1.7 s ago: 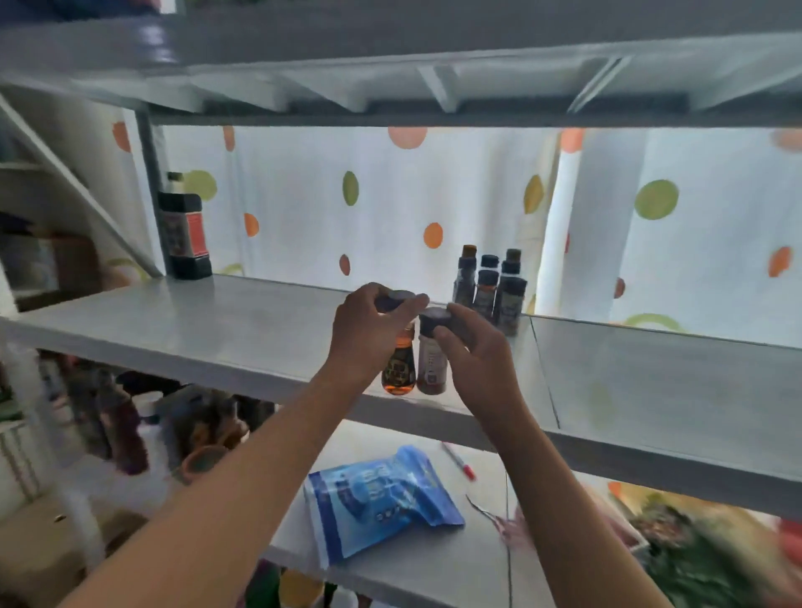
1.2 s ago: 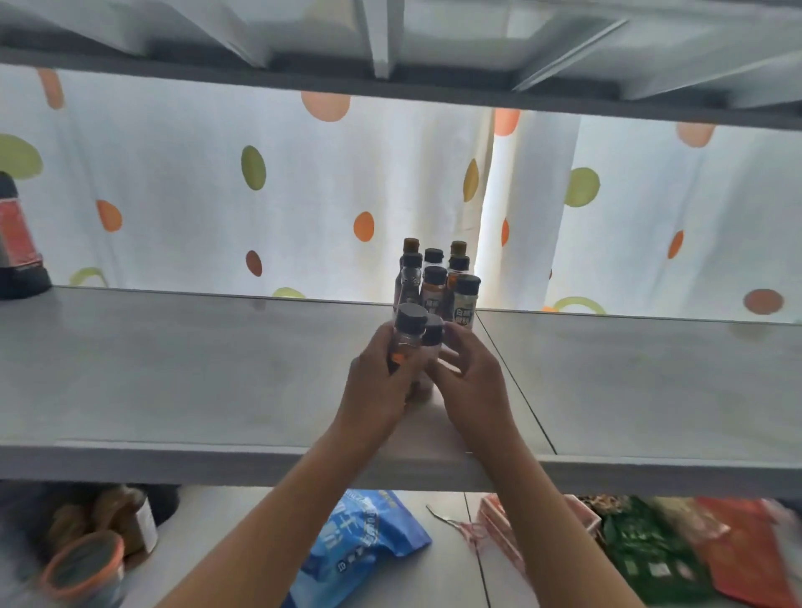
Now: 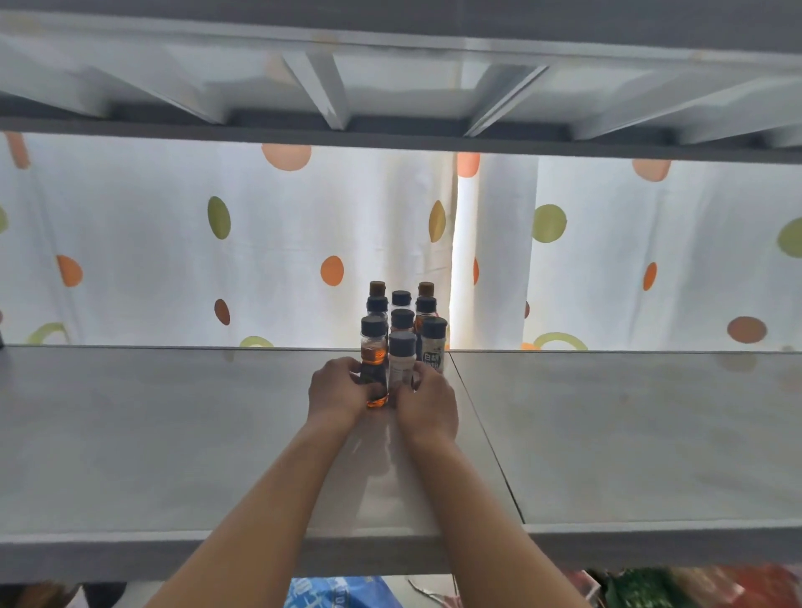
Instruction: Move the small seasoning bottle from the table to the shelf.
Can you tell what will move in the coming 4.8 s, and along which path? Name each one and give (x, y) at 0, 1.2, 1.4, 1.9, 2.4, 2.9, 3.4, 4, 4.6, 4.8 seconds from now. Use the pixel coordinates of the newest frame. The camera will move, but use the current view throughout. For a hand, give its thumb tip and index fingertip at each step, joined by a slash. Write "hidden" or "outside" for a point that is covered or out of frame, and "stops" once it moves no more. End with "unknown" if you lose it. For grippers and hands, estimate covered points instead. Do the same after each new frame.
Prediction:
small amber oil bottle with black cap: (373, 362) (378, 339) stops
small spice shaker with dark cap: (401, 369) (402, 349) stops
left hand: (386, 388)/(372, 375) (389, 363)/(366, 361) (391, 363)/(366, 362) (372, 387)/(356, 377) (360, 470)/(345, 442) outside unknown
right hand: (402, 370)/(399, 371) (397, 377)/(396, 364) (399, 379)/(396, 361) (394, 394)/(391, 375) (385, 450)/(379, 425) outside unknown

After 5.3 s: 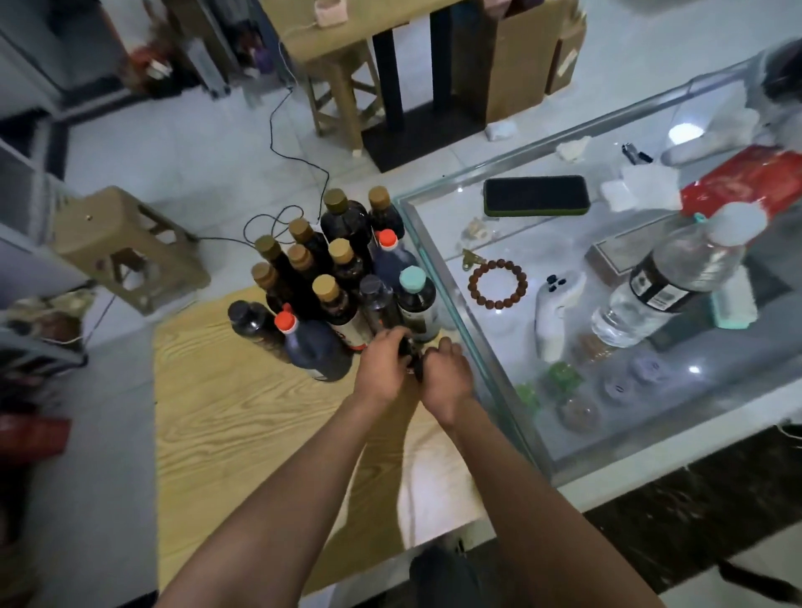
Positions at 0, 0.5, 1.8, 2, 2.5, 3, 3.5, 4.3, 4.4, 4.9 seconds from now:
small dark sauce bottle with white label: (409, 352) (379, 367) hidden hidden hidden hidden hidden hidden hidden hidden
reddish-brown seasoning jar with black lid: (427, 361) (408, 372) hidden hidden hidden hidden hidden hidden hidden hidden
left hand: (405, 361)/(409, 335) (377, 371)/(382, 344) unknown
right hand: (431, 371)/(427, 360) (394, 386)/(408, 360) unknown

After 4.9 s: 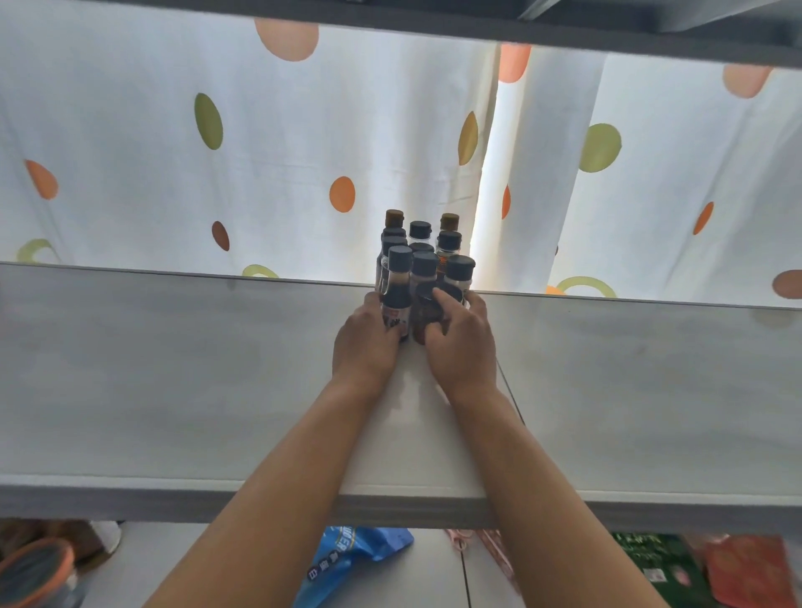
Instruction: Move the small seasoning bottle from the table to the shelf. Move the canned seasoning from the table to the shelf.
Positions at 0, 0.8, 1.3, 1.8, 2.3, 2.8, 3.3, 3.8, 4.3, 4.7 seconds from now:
left hand: (402, 323)/(386, 303) (301, 388)/(282, 347) unknown
right hand: (438, 324)/(435, 286) (376, 375)/(376, 293) outside unknown

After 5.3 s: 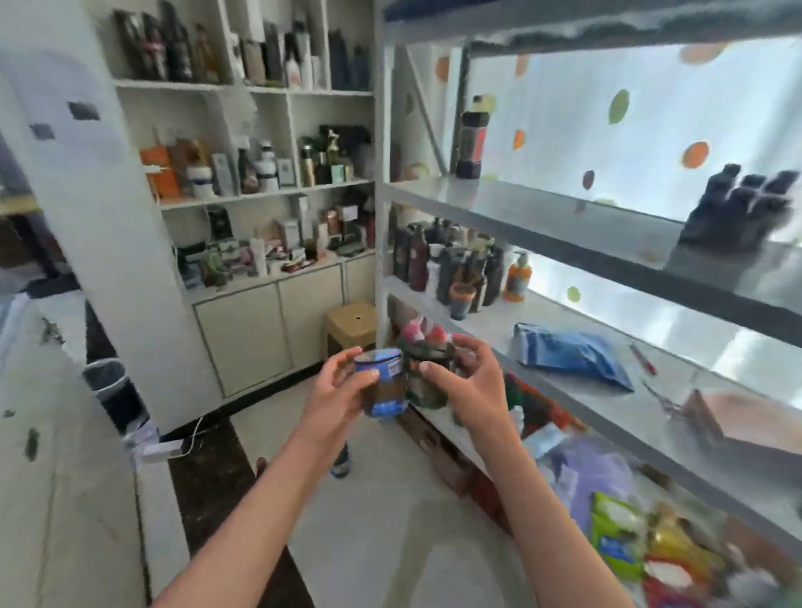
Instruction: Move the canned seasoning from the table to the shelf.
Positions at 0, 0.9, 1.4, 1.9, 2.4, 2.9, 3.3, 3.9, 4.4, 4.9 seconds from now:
seasoning can with blue label: (382, 382) (671, 259) (681, 233) (687, 232) (692, 231) (695, 227) (695, 227) hidden hidden hidden
dark green seasoning can with black lid: (430, 375) (723, 271) (721, 244) (726, 243) (730, 243) (728, 241) (728, 241) hidden hidden hidden
left hand: (375, 379)/(366, 353) (700, 247)/(674, 235) (693, 229)/(672, 213) (692, 225)/(680, 207) (692, 228)/(674, 203) (662, 229)/(676, 190) (629, 253)/(620, 222) (485, 303)/(471, 258) outside unknown
right hand: (416, 366)/(446, 342) (730, 253)/(769, 243) (718, 226)/(748, 218) (727, 227)/(741, 216) (727, 229)/(747, 209) (706, 232)/(752, 195) (667, 234)/(689, 196) (500, 300)/(496, 257) (134, 595)/(49, 515) unknown

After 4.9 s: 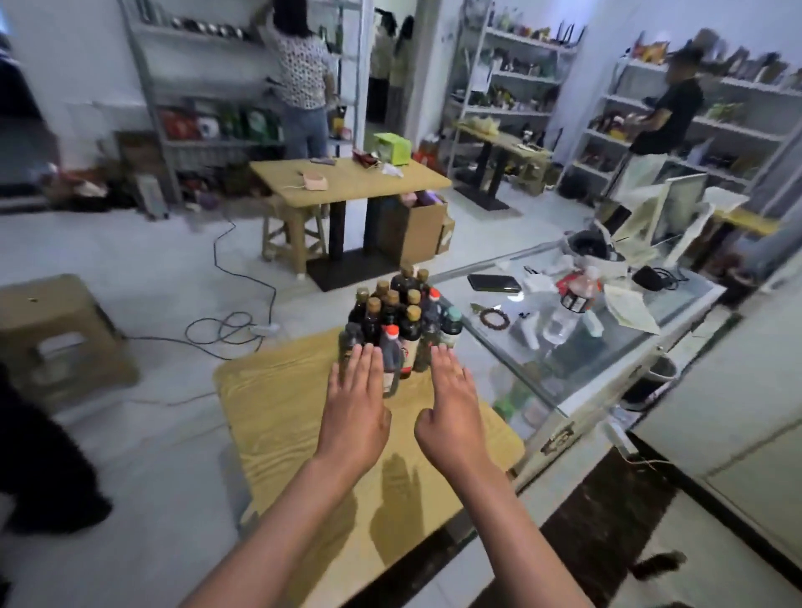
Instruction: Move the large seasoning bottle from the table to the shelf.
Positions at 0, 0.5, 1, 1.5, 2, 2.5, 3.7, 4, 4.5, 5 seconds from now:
tall dark sauce bottle with black cap: (351, 343) (351, 343) (349, 348) (347, 348) (365, 375) (488, 418) outside outside hidden hidden
vinegar jug with red cap and white label: (390, 360) (390, 360) (379, 361) (376, 363) (400, 382) (534, 445) outside outside hidden hidden
left hand: (381, 400)/(372, 341) (337, 363)/(323, 326) (365, 344)/(340, 327) (369, 348)/(350, 334) (387, 365)/(367, 351) (521, 409)/(505, 386) outside outside unknown
right hand: (437, 409)/(438, 341) (378, 361)/(388, 322) (379, 335)/(385, 339) (374, 333)/(383, 341) (394, 352)/(399, 348) (544, 398)/(557, 392) outside unknown

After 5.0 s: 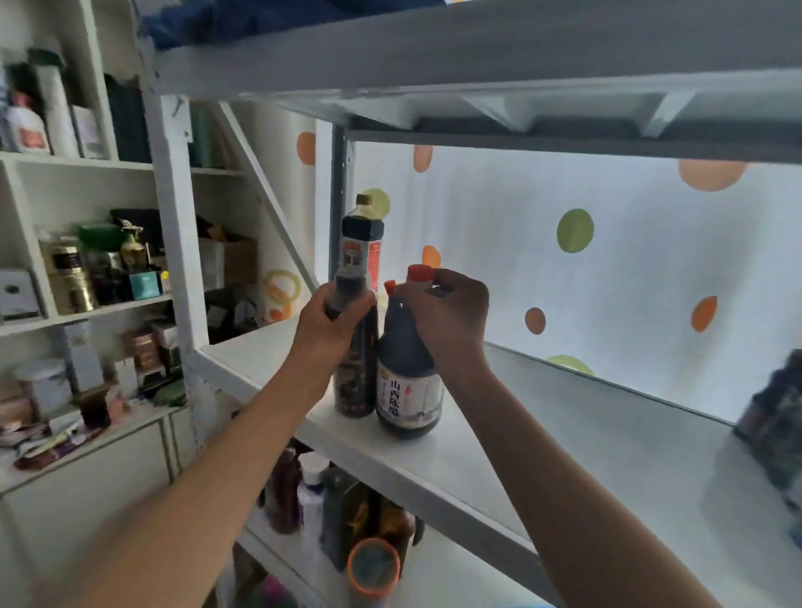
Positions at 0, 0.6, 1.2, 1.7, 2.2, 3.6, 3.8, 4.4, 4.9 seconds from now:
tall dark sauce bottle with black cap: (355, 347) (365, 339) (368, 322) (387, 296) (391, 281) (384, 276) stops
vinegar jug with red cap and white label: (410, 357) (421, 345) (413, 334) (425, 306) (423, 288) (417, 282) stops
left hand: (372, 287)/(359, 285) (379, 344)/(356, 315) (372, 356)/(356, 325) (388, 321)/(381, 301) (392, 307)/(387, 291) (351, 334)/(348, 336) (345, 360)/(340, 366) (320, 528)/(314, 467) outside
right hand: (394, 279)/(406, 269) (397, 323)/(441, 312) (396, 333)/(431, 327) (410, 305)/(438, 303) (409, 292)/(435, 288) (419, 341)/(435, 338) (412, 368)/(419, 374) (370, 481)/(383, 455) outside

